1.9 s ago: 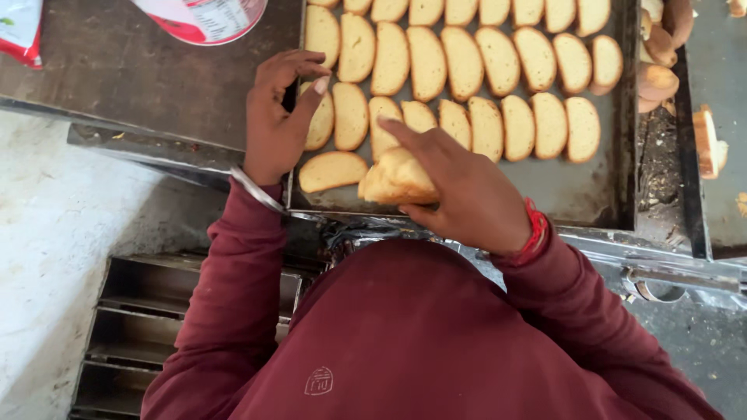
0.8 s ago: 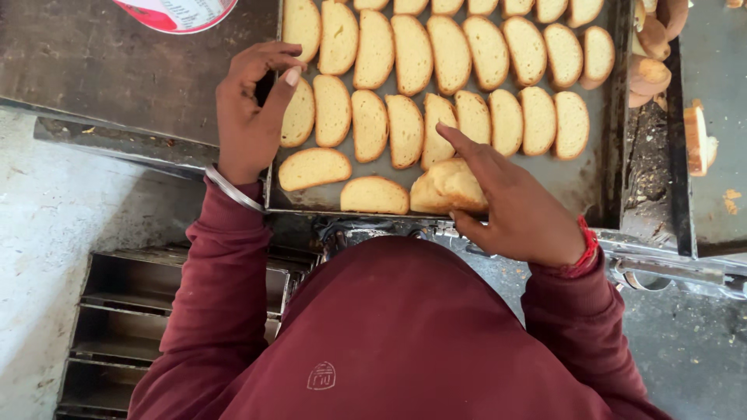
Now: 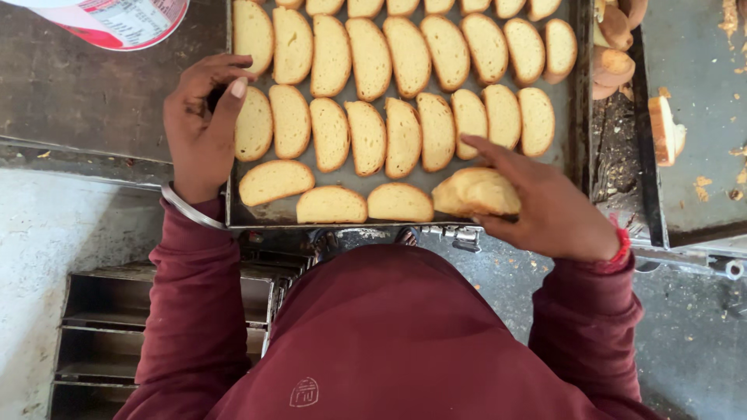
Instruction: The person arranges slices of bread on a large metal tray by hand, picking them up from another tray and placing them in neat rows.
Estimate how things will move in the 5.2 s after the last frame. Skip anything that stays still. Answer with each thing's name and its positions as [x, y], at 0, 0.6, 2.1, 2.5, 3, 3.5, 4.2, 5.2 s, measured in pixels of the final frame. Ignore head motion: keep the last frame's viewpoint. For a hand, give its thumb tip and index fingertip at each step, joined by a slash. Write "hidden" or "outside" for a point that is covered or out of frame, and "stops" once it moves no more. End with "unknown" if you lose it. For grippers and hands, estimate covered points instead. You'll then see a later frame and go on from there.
large metal baking tray: [406, 91] [402, 89] [408, 88] [401, 88] [398, 76] [399, 68] [393, 69] [393, 71]
handful of bread slices: [479, 192] [547, 188] [529, 168] [539, 149] [557, 155] [582, 138] [553, 158] [546, 167]
left hand: [241, 84]/[246, 79] [238, 86]/[246, 81] [236, 84]/[246, 78] [234, 80]/[244, 74] [228, 80]/[239, 76] [227, 82]/[237, 76] stops
right hand: [478, 220]/[468, 134] [547, 207]/[540, 154] [529, 187]/[531, 137] [526, 172]/[550, 123] [544, 179]/[572, 128] [583, 140]/[616, 118] [560, 159]/[588, 118] [554, 172]/[574, 144]

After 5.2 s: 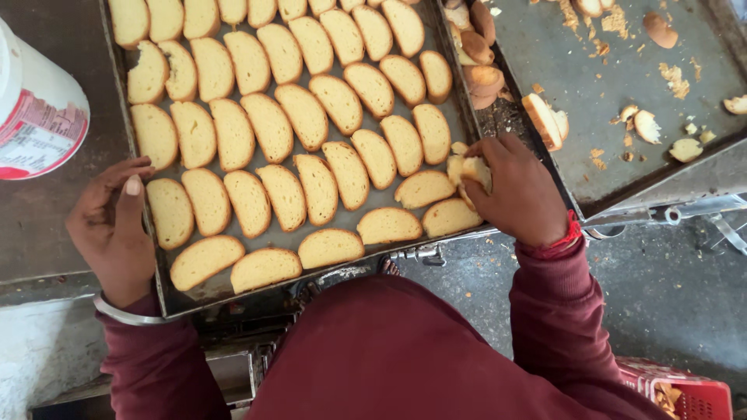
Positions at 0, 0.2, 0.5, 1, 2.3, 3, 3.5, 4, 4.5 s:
large metal baking tray: [299, 128] [297, 126] [295, 131] [297, 141] [299, 139] [287, 143] [292, 135] stops
handful of bread slices: [470, 173] [479, 179] [619, 113] [639, 116] stops
few crusty bread slices: [545, 121] [545, 121] [545, 121] [546, 125] outside outside outside outside outside
left hand: [133, 181]/[146, 176] [129, 183]/[141, 175] [128, 179]/[140, 174] [127, 188]/[136, 181] [103, 197]/[115, 187] [97, 183]/[110, 174] stops
right hand: [465, 182]/[475, 154] [480, 184]/[488, 157] [608, 118]/[655, 77] [544, 140]/[553, 111] outside outside outside outside outside

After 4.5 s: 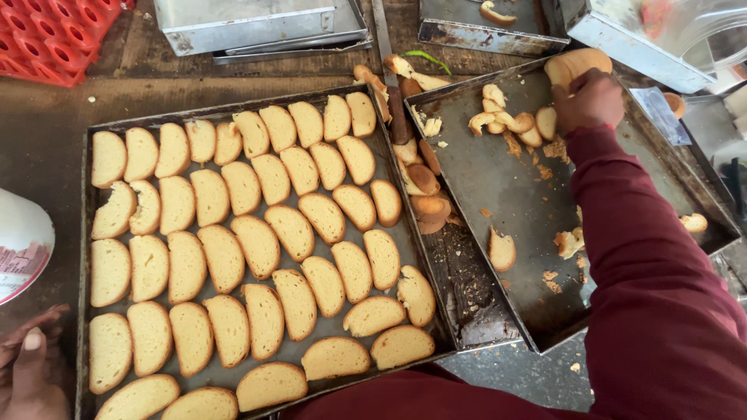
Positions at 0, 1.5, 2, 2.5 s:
large metal baking tray: [253, 251] [258, 242] [233, 255] [231, 311]
few crusty bread slices: [560, 72] [550, 79] [513, 120] [513, 120]
left hand: [49, 317]/[64, 306] [40, 325]/[51, 309] [66, 328]/[54, 302] outside/[43, 369]
right hand: [556, 93]/[573, 93] [543, 101]/[582, 72] [415, 272]/[423, 249] [444, 334]/[441, 294]

